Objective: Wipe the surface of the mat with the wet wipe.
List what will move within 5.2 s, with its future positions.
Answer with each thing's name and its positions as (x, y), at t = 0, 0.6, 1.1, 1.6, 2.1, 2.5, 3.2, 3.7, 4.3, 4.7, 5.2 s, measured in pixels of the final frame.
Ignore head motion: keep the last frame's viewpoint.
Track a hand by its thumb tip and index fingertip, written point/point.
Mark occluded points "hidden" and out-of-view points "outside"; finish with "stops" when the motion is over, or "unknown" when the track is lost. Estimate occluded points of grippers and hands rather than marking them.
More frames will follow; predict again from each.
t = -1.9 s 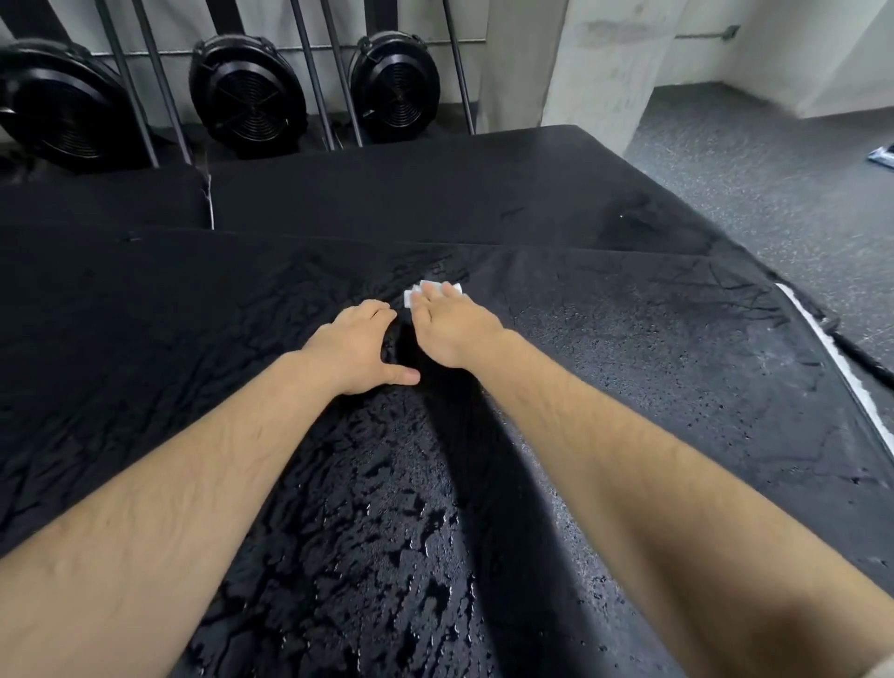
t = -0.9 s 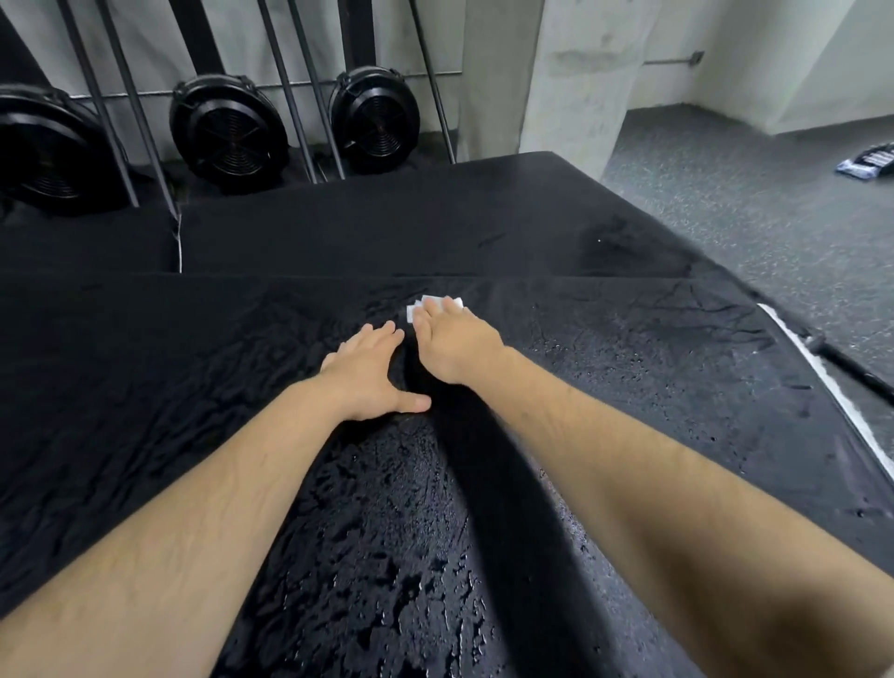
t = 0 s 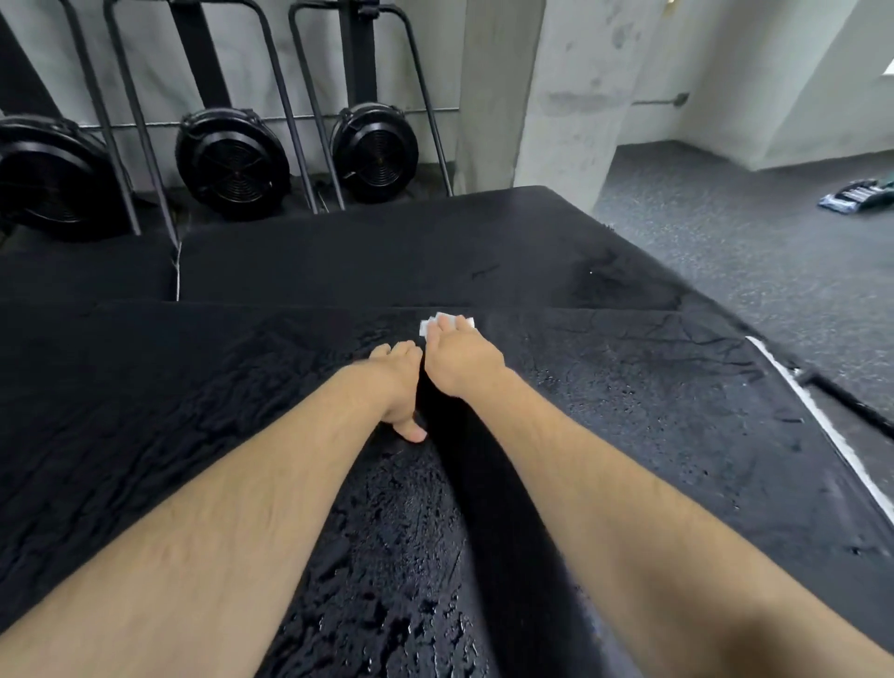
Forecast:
white wet wipe: (447, 326) (447, 344) (477, 323) (495, 328) (468, 405) (479, 420) (493, 437) (486, 460) (481, 532) (500, 530) (506, 536)
left hand: (424, 436)/(414, 348) (420, 441)/(416, 369) (438, 442)/(424, 360) (433, 436)/(422, 360) (437, 472)/(426, 392) (444, 471)/(429, 393) (454, 504)/(439, 428) (425, 563)/(437, 487) (436, 572)/(441, 497) (437, 579)/(441, 499) (442, 637)/(447, 545)
right hand: (437, 342)/(436, 324) (429, 370)/(433, 343) (477, 342)/(464, 327) (487, 340)/(482, 333) (451, 435)/(452, 409) (460, 449)/(459, 416) (486, 477)/(477, 439) (465, 490)/(466, 455) (466, 581)/(452, 521) (484, 578)/(476, 522) (490, 580)/(481, 521)

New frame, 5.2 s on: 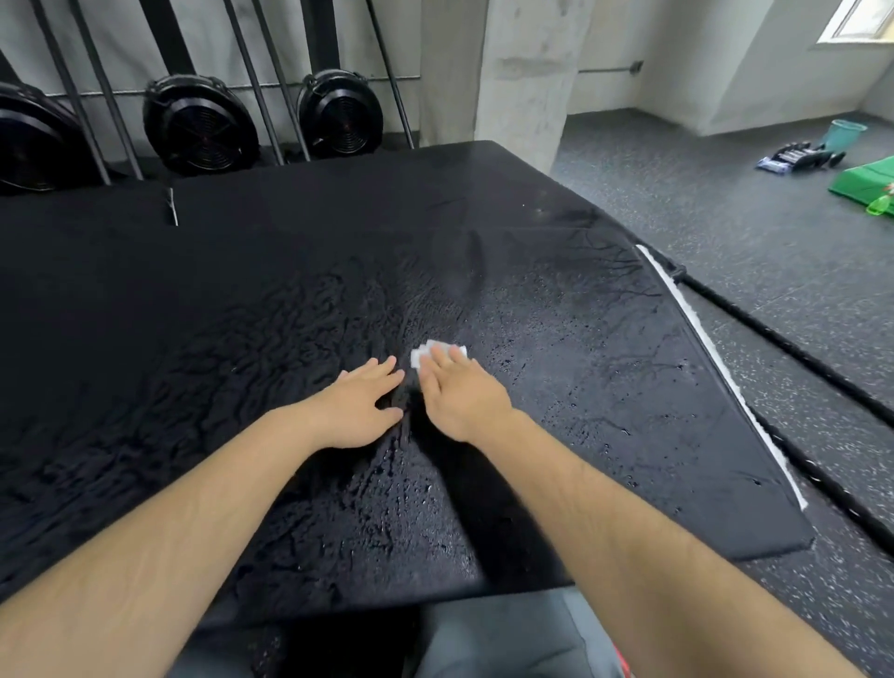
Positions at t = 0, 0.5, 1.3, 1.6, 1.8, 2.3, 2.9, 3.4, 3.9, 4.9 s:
white wet wipe: (439, 354) (428, 400) (426, 432) (417, 436) (437, 411) (448, 446) (450, 459) (431, 507) (429, 537) (465, 557)
left hand: (396, 408)/(400, 364) (391, 424)/(390, 376) (395, 433)/(397, 387) (391, 446)/(396, 400) (386, 450)/(394, 402) (398, 477)/(406, 426) (399, 495)/(409, 443) (385, 514)/(403, 459) (373, 533)/(396, 476) (424, 543)/(449, 487)
right hand: (425, 368)/(425, 355) (407, 429)/(416, 405) (409, 463)/(411, 438) (398, 475)/(401, 444) (425, 431)/(427, 407) (434, 475)/(433, 450) (442, 481)/(434, 467) (424, 543)/(419, 523) (429, 580)/(412, 552) (471, 591)/(458, 569)

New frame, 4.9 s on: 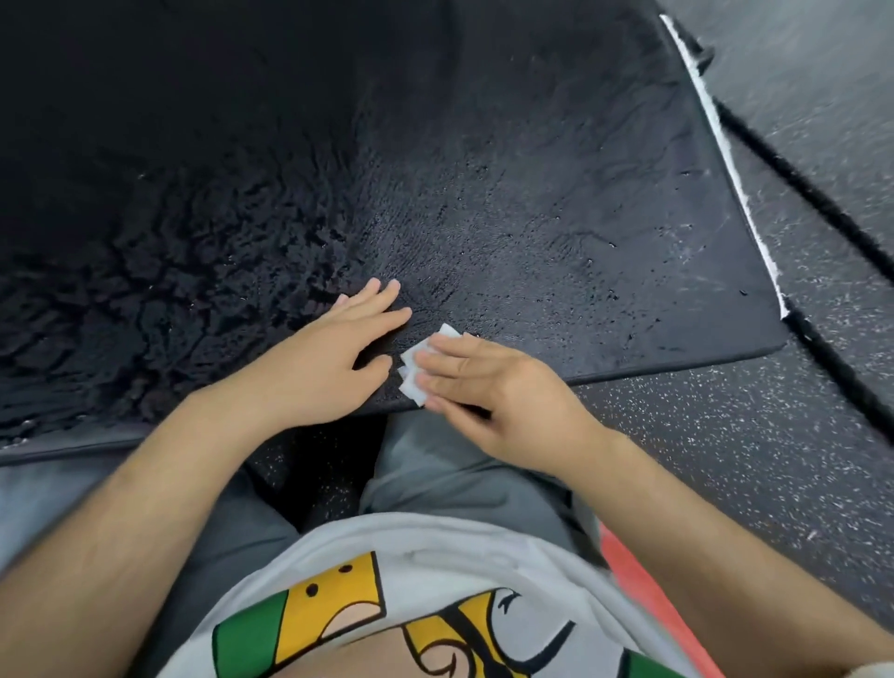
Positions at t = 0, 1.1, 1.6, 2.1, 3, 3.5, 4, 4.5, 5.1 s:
white wet wipe: (430, 365) (477, 319) (482, 266) (463, 263) (437, 190) (472, 159) (447, 144) (459, 102) (435, 97)
left hand: (387, 354)/(413, 300) (451, 308)/(456, 263) (449, 310)/(447, 245) (445, 280)/(434, 210) (432, 287)/(394, 172) (447, 234)/(405, 162) (436, 240)/(412, 136) (433, 198)/(400, 104) (412, 162)/(404, 89)
right hand: (436, 394)/(424, 375) (453, 357)/(458, 325) (469, 285)/(470, 273) (435, 288)/(445, 266) (422, 206)/(423, 191) (453, 184)/(456, 162) (428, 161)/(426, 156) (444, 111)/(444, 109) (418, 112)/(415, 116)

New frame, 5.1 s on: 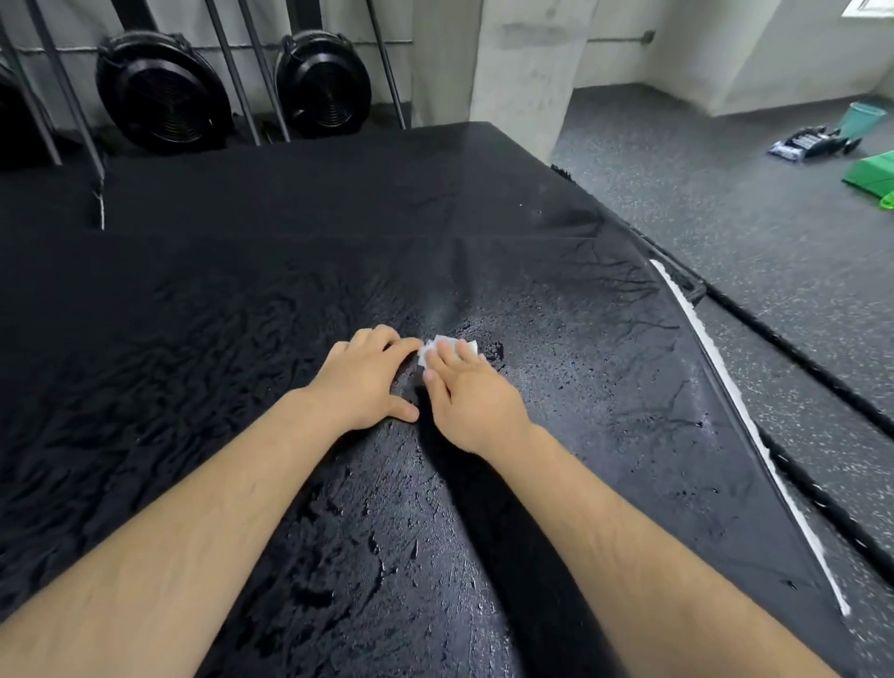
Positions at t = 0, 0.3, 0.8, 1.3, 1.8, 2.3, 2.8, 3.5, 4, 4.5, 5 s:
white wet wipe: (447, 351) (433, 338) (462, 306) (450, 304) (450, 288) (442, 260) (452, 249) (475, 270) (492, 291) (482, 321) (516, 340)
left hand: (421, 412)/(418, 340) (417, 412)/(401, 328) (430, 355)/(402, 333) (431, 359)/(406, 299) (428, 357)/(409, 299) (431, 355)/(412, 299) (430, 354)/(413, 300) (473, 375)/(456, 307) (475, 375)/(450, 312) (473, 395)/(448, 328) (486, 430)/(454, 353)
right hand: (430, 373)/(427, 359) (412, 369)/(419, 334) (449, 322)/(450, 299) (429, 320)/(437, 306) (435, 304)/(436, 296) (426, 272)/(431, 259) (437, 267)/(446, 249) (463, 284)/(462, 285) (481, 299)/(480, 293) (468, 336)/(467, 334) (504, 356)/(501, 339)

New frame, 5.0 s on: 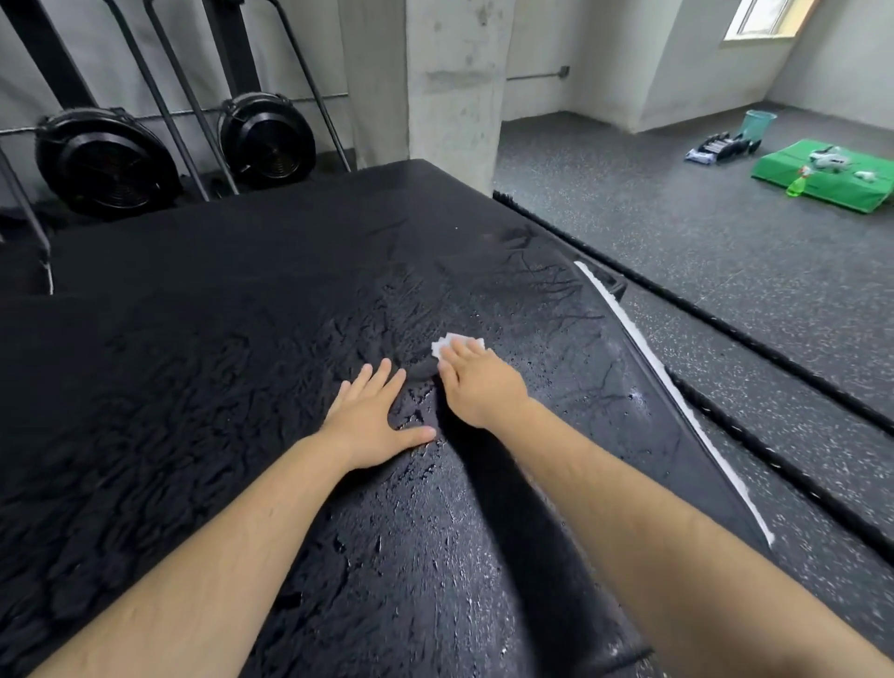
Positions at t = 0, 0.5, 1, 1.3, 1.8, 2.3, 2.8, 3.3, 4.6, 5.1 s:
white wet wipe: (457, 347) (444, 370) (450, 408) (451, 436) (494, 438) (476, 479) (512, 516) (530, 545) (576, 590) (515, 575)
left hand: (436, 429)/(402, 365) (435, 446)/(404, 372) (441, 478)/(407, 390) (430, 506)/(406, 424) (433, 508)/(422, 441) (432, 518)/(426, 457) (427, 546)/(430, 486) (437, 590)/(446, 527) outside/(518, 589) (362, 672)/(463, 583)
right hand: (447, 361)/(445, 348) (420, 389)/(427, 371) (440, 427)/(438, 406) (439, 462)/(435, 439) (483, 460)/(483, 441) (460, 512)/(459, 495) (512, 529)/(499, 505) (534, 562)/(518, 554) (622, 611)/(566, 583) (549, 590)/(503, 570)

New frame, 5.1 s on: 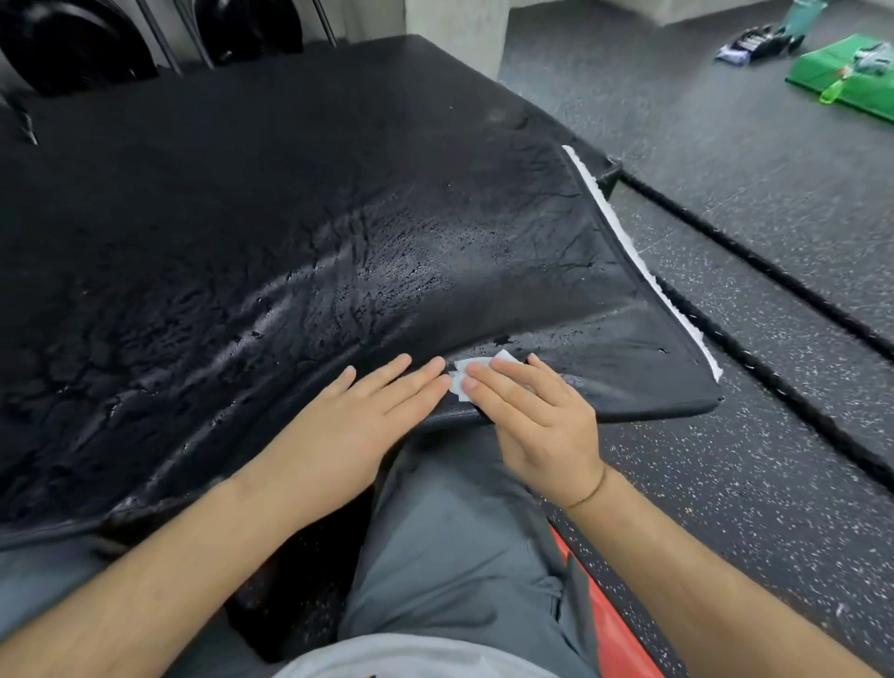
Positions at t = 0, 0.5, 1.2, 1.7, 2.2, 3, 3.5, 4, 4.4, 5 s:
white wet wipe: (483, 376) (309, 343) (368, 385) (384, 377) (366, 375) (382, 325) (393, 291) (371, 305) (365, 280) (377, 263)
black mat with white edge: (251, 287) (135, 250) (150, 267) (174, 286) (183, 281) stops
left hand: (355, 449)/(439, 380) (186, 390)/(268, 335) (280, 441)/(302, 387) (301, 475)/(316, 435) (305, 368)/(316, 342) (360, 354)/(354, 290) (358, 354)/(347, 286) (359, 346)/(347, 257) (356, 345)/(347, 257) (360, 318)/(357, 257)
right hand: (511, 387)/(474, 372) (333, 354)/(296, 343) (356, 424)/(364, 382) (351, 407)/(371, 379) (340, 404)/(359, 382) (363, 343)/(381, 334) (371, 310)/(387, 305) (344, 333)/(362, 315) (339, 296)/(358, 293) (357, 289)/(374, 289)

